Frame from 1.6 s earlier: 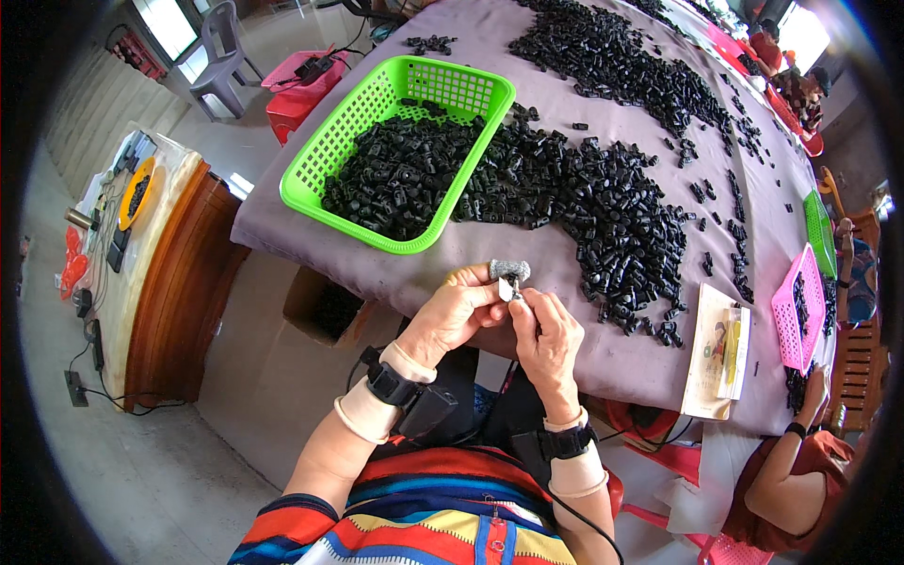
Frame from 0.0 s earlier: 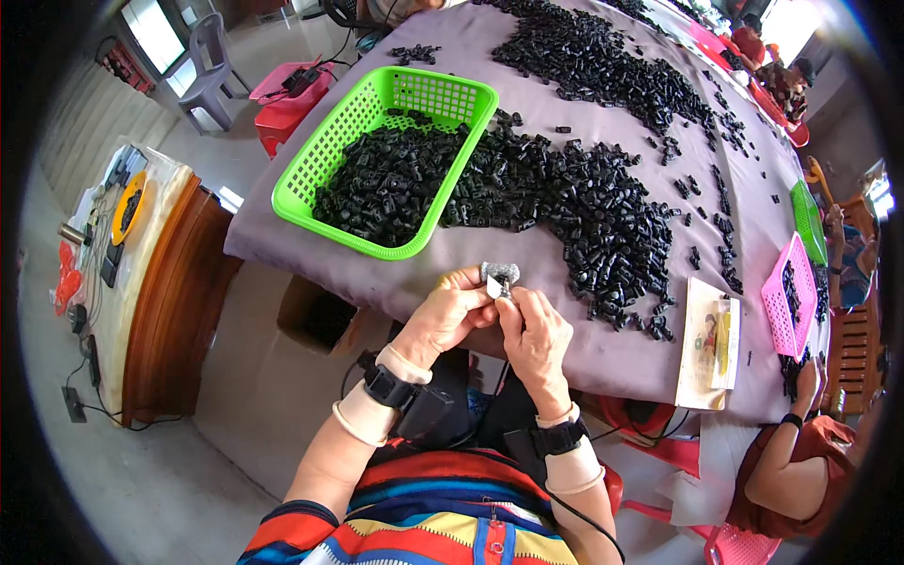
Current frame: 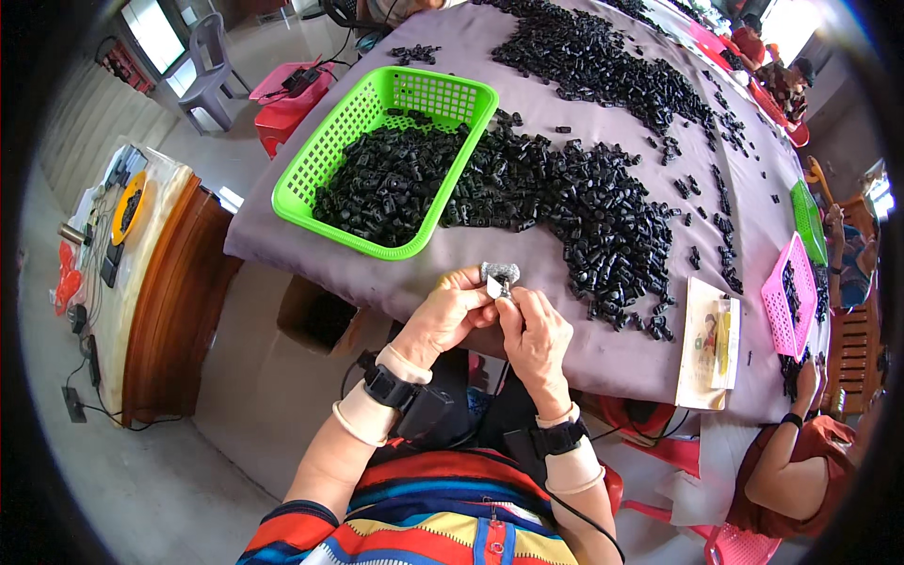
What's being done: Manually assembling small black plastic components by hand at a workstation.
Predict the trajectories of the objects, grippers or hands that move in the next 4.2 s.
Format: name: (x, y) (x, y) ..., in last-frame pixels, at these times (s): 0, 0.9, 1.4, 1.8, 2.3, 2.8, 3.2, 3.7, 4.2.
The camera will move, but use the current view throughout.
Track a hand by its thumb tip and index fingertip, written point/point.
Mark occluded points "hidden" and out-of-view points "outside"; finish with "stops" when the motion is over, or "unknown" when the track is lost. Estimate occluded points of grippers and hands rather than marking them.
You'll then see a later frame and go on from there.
small trimming knife: (500, 292) (501, 301) (506, 294) (537, 291) (546, 289) (545, 292) (538, 288) (502, 299) (515, 293)
left hand: (494, 286)/(507, 279) (495, 287)/(512, 276) (496, 286)/(513, 277) (493, 278)/(503, 264) (515, 227)/(522, 211) (525, 233)/(533, 215) (502, 277)/(514, 265) (494, 283)/(506, 272) (494, 282)/(506, 270)
right hand: (503, 302)/(513, 299) (505, 307)/(514, 302) (510, 303)/(518, 299) (540, 300)/(538, 300) (545, 300)/(542, 300) (544, 302)/(541, 302) (538, 300)/(538, 298) (507, 308)/(513, 300) (519, 305)/(523, 300)

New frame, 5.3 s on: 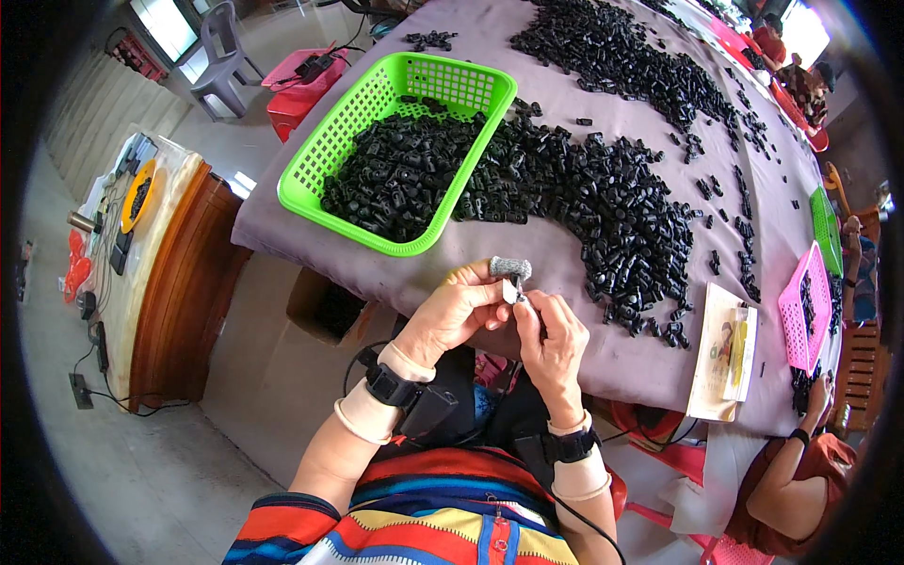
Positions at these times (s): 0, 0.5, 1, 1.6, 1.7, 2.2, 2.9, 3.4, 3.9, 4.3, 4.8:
small trimming knife: (516, 297) (514, 297) (513, 298) (512, 299) (513, 299) (513, 298) (514, 294) (514, 295) (513, 300) (515, 298) (537, 290)
left hand: (505, 280)/(521, 271) (507, 284)/(524, 272) (507, 284)/(523, 274) (506, 285)/(524, 276) (506, 287)/(524, 276) (507, 286)/(525, 276) (509, 286)/(525, 276) (508, 286)/(523, 278) (509, 287)/(525, 275) (508, 287)/(524, 276) (522, 295)/(532, 283)

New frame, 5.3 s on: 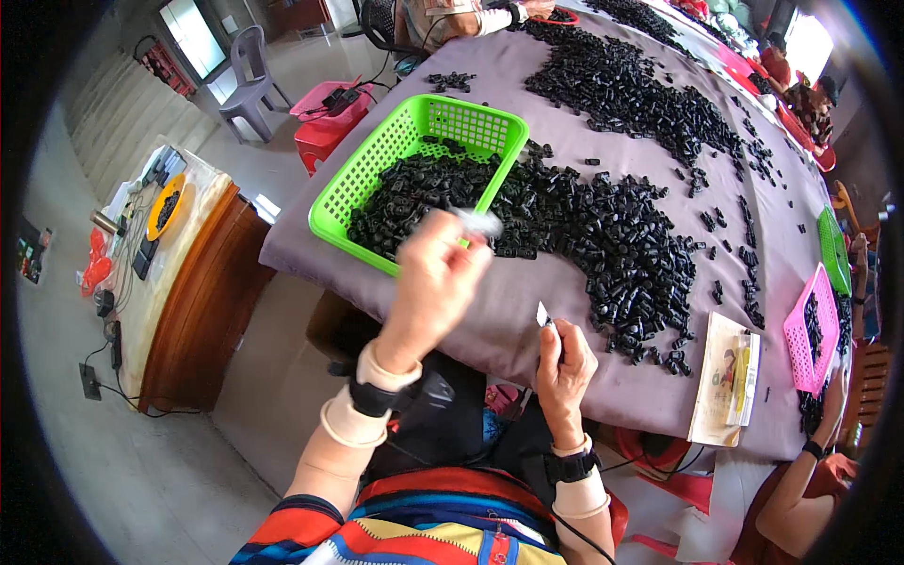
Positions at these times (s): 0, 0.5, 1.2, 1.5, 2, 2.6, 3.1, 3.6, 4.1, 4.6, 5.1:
small trimming knife: (545, 319) (547, 321) (526, 329) (519, 334) (531, 327) (529, 327) (519, 332) stops
left hand: (481, 250)/(479, 233) (529, 266)/(537, 252) (510, 314)/(526, 304) stops
right hand: (546, 332)/(552, 331) (548, 334)/(554, 330) (531, 336)/(536, 335) (524, 340)/(533, 337) (534, 336)/(540, 333) (533, 335)/(539, 334) (524, 340)/(533, 336) stops

